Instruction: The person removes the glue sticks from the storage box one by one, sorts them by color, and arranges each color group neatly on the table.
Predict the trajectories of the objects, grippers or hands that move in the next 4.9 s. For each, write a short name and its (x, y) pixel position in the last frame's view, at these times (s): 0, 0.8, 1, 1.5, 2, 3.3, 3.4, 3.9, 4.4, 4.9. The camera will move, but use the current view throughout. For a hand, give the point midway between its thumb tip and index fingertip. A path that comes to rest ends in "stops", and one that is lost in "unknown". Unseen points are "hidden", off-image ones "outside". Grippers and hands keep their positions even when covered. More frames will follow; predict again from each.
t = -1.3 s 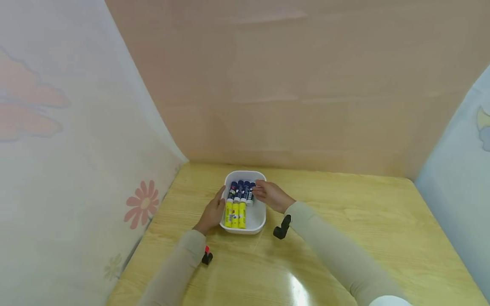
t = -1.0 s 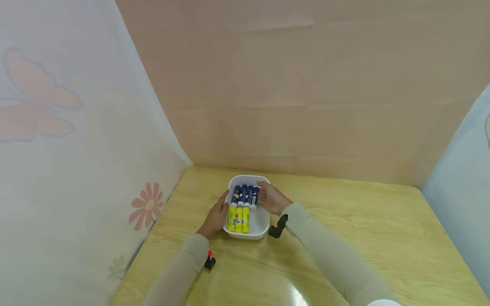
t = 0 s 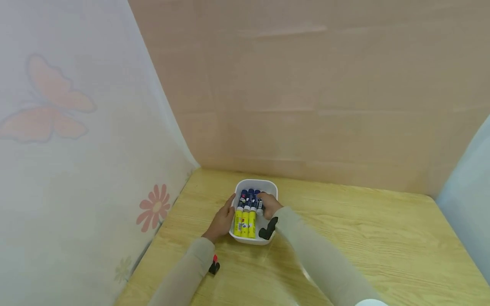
dark blue glue stick: (260, 202) (263, 201) (262, 201) (262, 199) (259, 195) (297, 199) (298, 203) (300, 209) stops
right hand: (263, 198) (266, 203) (265, 203) (264, 201) (262, 196) (303, 197) (305, 200) (307, 206) stops

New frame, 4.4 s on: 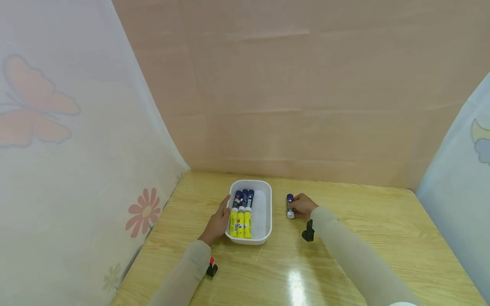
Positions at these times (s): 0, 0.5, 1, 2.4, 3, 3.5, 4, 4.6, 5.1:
dark blue glue stick: (290, 206) (289, 204) (273, 203) stops
right hand: (295, 205) (296, 205) (297, 201) (266, 188) (261, 191) (258, 192) (257, 194) (255, 199) (254, 201)

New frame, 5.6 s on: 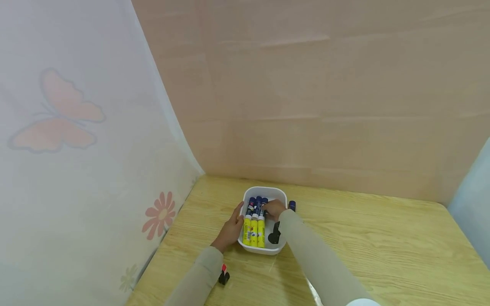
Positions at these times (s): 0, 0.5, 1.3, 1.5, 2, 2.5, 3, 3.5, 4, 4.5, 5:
dark blue glue stick: (263, 208) (264, 207) (263, 205) (262, 204) (270, 193) (275, 192) (294, 191) (312, 205) (308, 214) (303, 217) (300, 219)
right hand: (265, 209) (267, 210) (266, 207) (266, 205) (269, 192) (275, 190) (299, 188) (316, 198) (316, 206) (311, 209) (308, 212)

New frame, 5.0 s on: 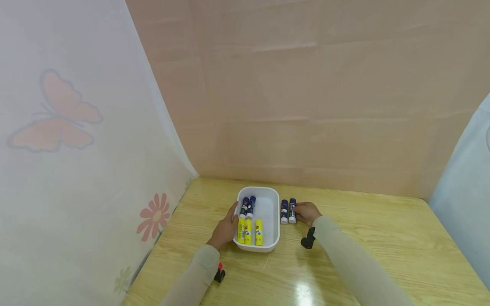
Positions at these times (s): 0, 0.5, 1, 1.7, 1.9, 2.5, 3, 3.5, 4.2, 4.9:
right hand: (300, 209) (298, 211) (297, 210) (304, 206) (306, 202) (293, 193) (277, 195) (266, 200) (262, 200) (261, 203)

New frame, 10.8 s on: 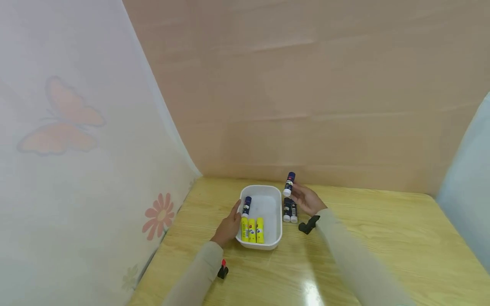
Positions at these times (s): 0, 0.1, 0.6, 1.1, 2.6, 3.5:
dark blue glue stick: (289, 184) (295, 187) (304, 203) (304, 210) (299, 211) (297, 212)
right hand: (296, 184) (301, 188) (312, 202) (311, 208) (309, 207) (285, 190)

